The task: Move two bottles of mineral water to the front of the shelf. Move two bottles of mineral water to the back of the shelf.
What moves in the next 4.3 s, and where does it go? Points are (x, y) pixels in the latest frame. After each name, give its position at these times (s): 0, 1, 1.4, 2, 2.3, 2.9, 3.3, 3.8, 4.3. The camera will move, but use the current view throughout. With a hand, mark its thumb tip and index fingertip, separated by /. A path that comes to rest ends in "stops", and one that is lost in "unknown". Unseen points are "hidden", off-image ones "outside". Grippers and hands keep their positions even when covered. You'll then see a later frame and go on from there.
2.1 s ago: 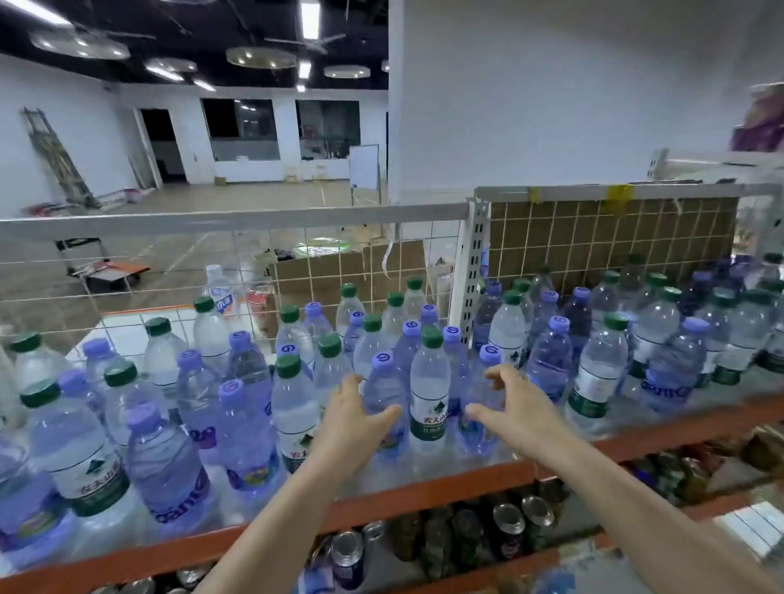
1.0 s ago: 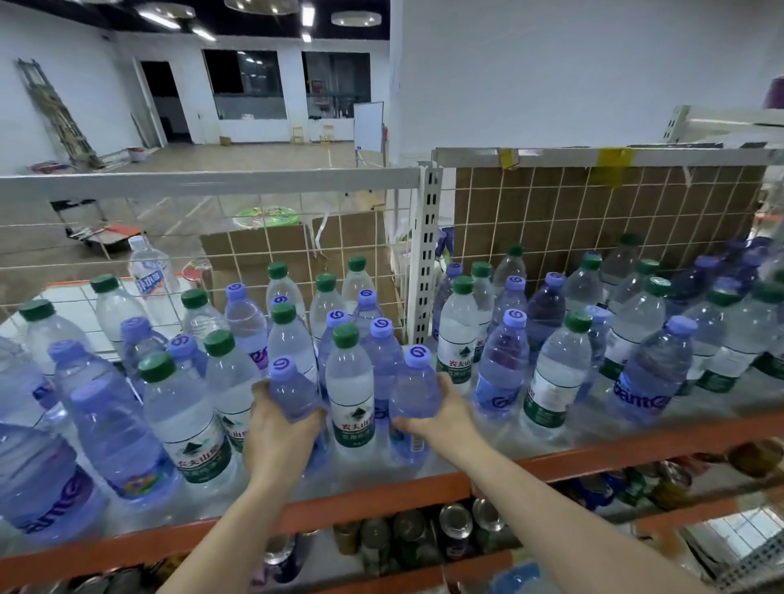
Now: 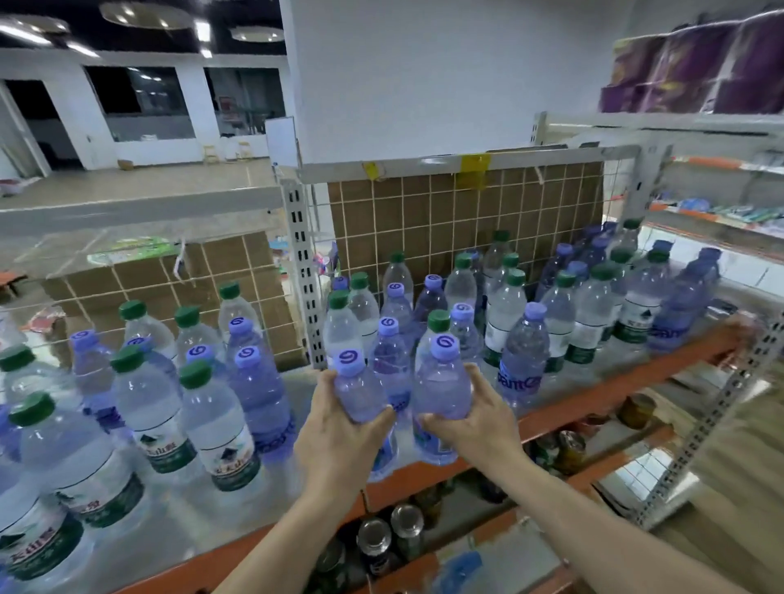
purple-capped water bottle: (364, 410) (397, 400) (398, 401) (397, 411) stops
purple-capped water bottle: (441, 398) (495, 368) stops
green-capped water bottle: (432, 343) (432, 343) (432, 343) (432, 343) (439, 368) (446, 277) (355, 250) (142, 423) (155, 466)
green-capped water bottle: (505, 318) (505, 318) (505, 318) (505, 318) (501, 306) (504, 237) (442, 193) (288, 359) (274, 414)
left hand: (391, 402)/(348, 375) (429, 391)/(384, 370) (431, 389)/(384, 370) (459, 321)/(430, 315) (456, 319)/(437, 319) (442, 207)/(429, 220) (349, 130)/(336, 143) (129, 322)/(92, 336) (139, 411)/(115, 419)
right hand: (420, 411)/(460, 358) (480, 381)/(504, 338) (481, 379)/(515, 330) (508, 274)/(517, 263) (493, 281)/(509, 278) (506, 171)/(513, 169) (449, 93)/(471, 106) (249, 277)/(281, 285) (246, 372)/(266, 364)

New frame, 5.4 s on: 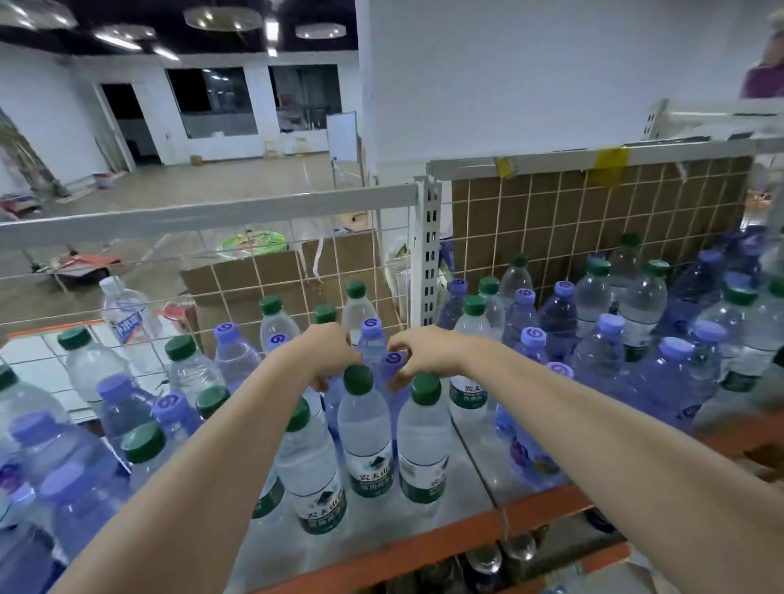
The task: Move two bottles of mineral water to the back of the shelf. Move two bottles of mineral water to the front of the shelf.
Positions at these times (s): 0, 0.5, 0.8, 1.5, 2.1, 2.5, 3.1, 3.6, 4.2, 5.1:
purple-capped water bottle: (337, 392) (376, 356) (393, 329) (724, 223) outside outside (760, 262) (739, 277) outside outside
purple-capped water bottle: (394, 382) (420, 354) (473, 301) (735, 217) outside outside outside outside outside hidden
left hand: (353, 356)/(340, 363) (369, 332)/(364, 330) (409, 262)/(392, 264) (711, 146)/(680, 151) outside/(769, 142) (778, 163)/(755, 170) (709, 260)/(708, 256) (692, 274)/(686, 273) (758, 245)/(735, 254) outside
right hand: (384, 389)/(397, 367) (404, 330)/(424, 324) (472, 232)/(491, 241) (752, 141)/(748, 151) outside outside (774, 251)/(781, 248) (773, 275)/(772, 272) outside outside

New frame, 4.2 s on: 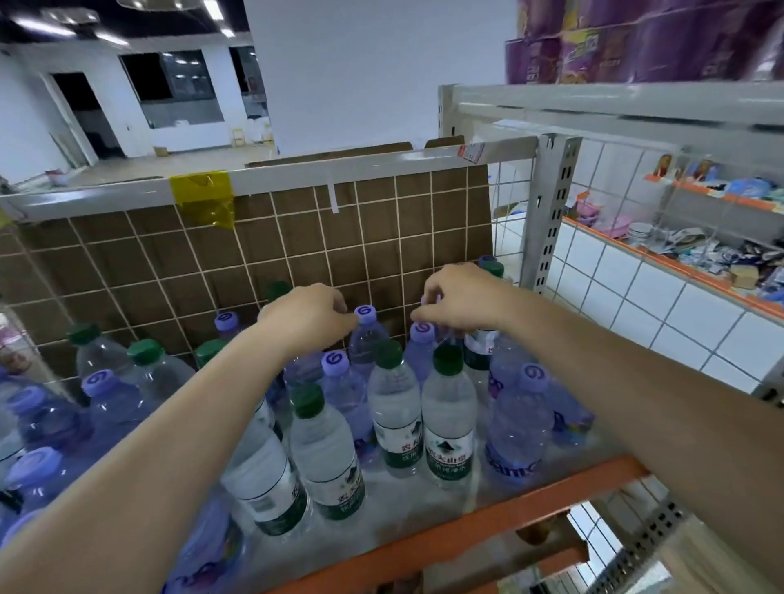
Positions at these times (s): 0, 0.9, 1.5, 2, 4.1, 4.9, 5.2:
green-capped water bottle: (396, 410) (405, 427) outside outside hidden outside outside
green-capped water bottle: (450, 410) (469, 428) (329, 550) outside hidden hidden hidden
left hand: (359, 313)/(344, 321) (416, 378)/(418, 369) (246, 535)/(235, 536) outside outside outside outside
right hand: (409, 314)/(429, 317) (431, 383)/(451, 368) (235, 505)/(278, 459) outside outside outside outside

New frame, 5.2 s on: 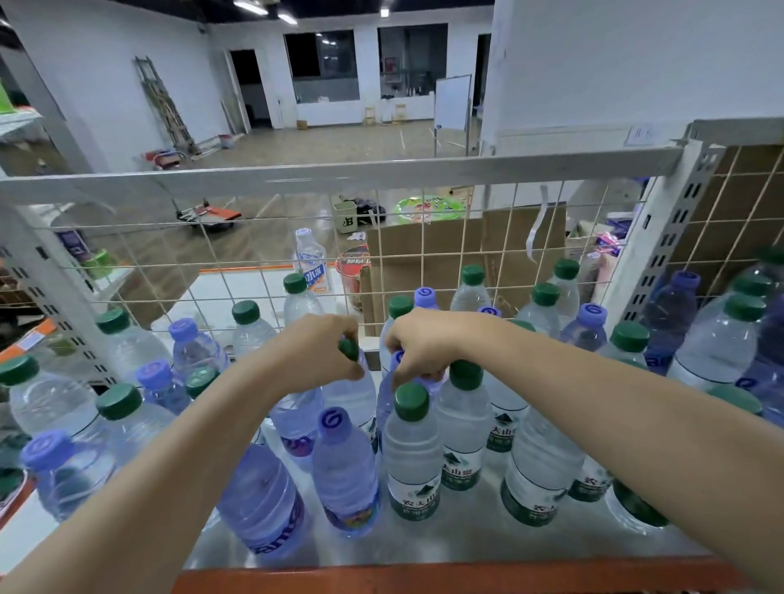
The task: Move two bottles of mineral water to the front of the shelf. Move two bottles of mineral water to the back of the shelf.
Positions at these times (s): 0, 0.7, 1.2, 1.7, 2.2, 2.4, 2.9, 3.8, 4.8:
green-capped water bottle: (350, 392) (350, 420) (350, 420) hidden hidden hidden hidden hidden hidden
purple-capped water bottle: (344, 472) (347, 480) (313, 424) (619, 393) outside outside outside outside outside
purple-capped water bottle: (390, 392) (410, 374) (453, 271) outside outside outside outside outside outside
left hand: (362, 369)/(350, 354) (367, 433)/(336, 422) (340, 344)/(300, 340) unknown
right hand: (393, 377)/(413, 361) (392, 352)/(407, 333) (430, 187)/(450, 195) unknown

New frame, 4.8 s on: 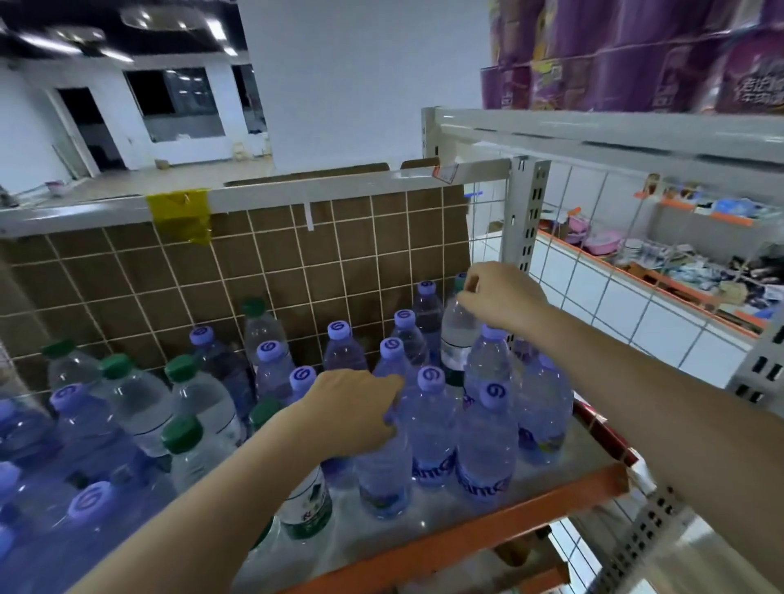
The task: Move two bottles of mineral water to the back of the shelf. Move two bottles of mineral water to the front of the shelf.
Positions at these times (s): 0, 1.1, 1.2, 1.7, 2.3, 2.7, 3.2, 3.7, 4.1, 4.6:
green-capped water bottle: (298, 484) (292, 469) (290, 467) (164, 371) outside hidden hidden outside outside outside
green-capped water bottle: (459, 331) (463, 322) (462, 310) (366, 240) outside hidden hidden outside outside outside
left hand: (395, 408)/(392, 387) (304, 415)/(277, 418) (303, 407)/(278, 411) (100, 227)/(69, 262) unknown
right hand: (459, 292)/(467, 295) (452, 277)/(474, 276) (452, 261)/(473, 259) (332, 114)/(368, 98) outside unknown

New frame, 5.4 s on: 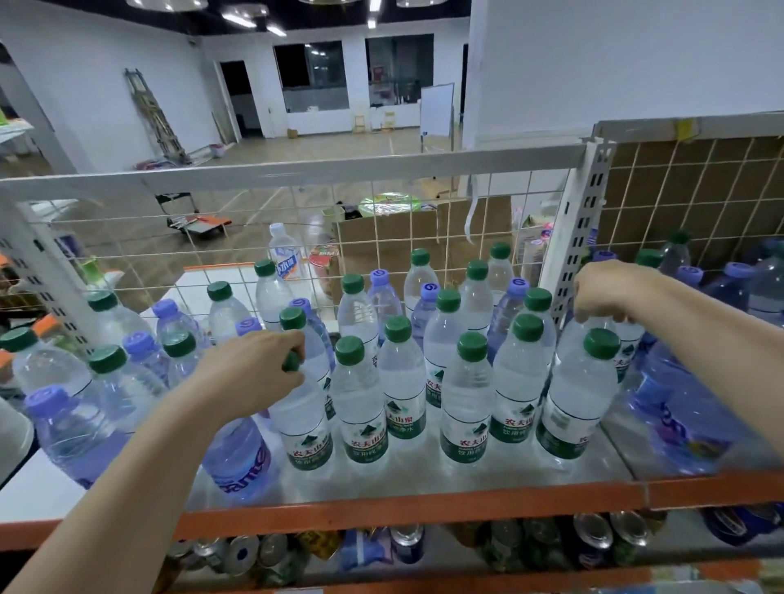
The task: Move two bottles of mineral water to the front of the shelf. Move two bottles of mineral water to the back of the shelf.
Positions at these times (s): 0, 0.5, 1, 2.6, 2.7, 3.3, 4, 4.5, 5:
purple-capped water bottle: (314, 328) (314, 328) (317, 332) (427, 160) (495, 167) outside outside outside outside
purple-capped water bottle: (426, 314) (426, 314) (423, 315) (592, 191) (662, 190) outside outside outside outside
left hand: (303, 361)/(300, 356) (303, 287)/(291, 287) (315, 305)/(302, 307) (433, 28)/(417, 40) (520, 22)/(484, 48) outside outside outside outside
right hand: (583, 316)/(587, 305) (475, 255)/(486, 257) (418, 301)/(427, 295) (586, 62)/(631, 78) (668, 56)/(700, 73) outside outside outside outside

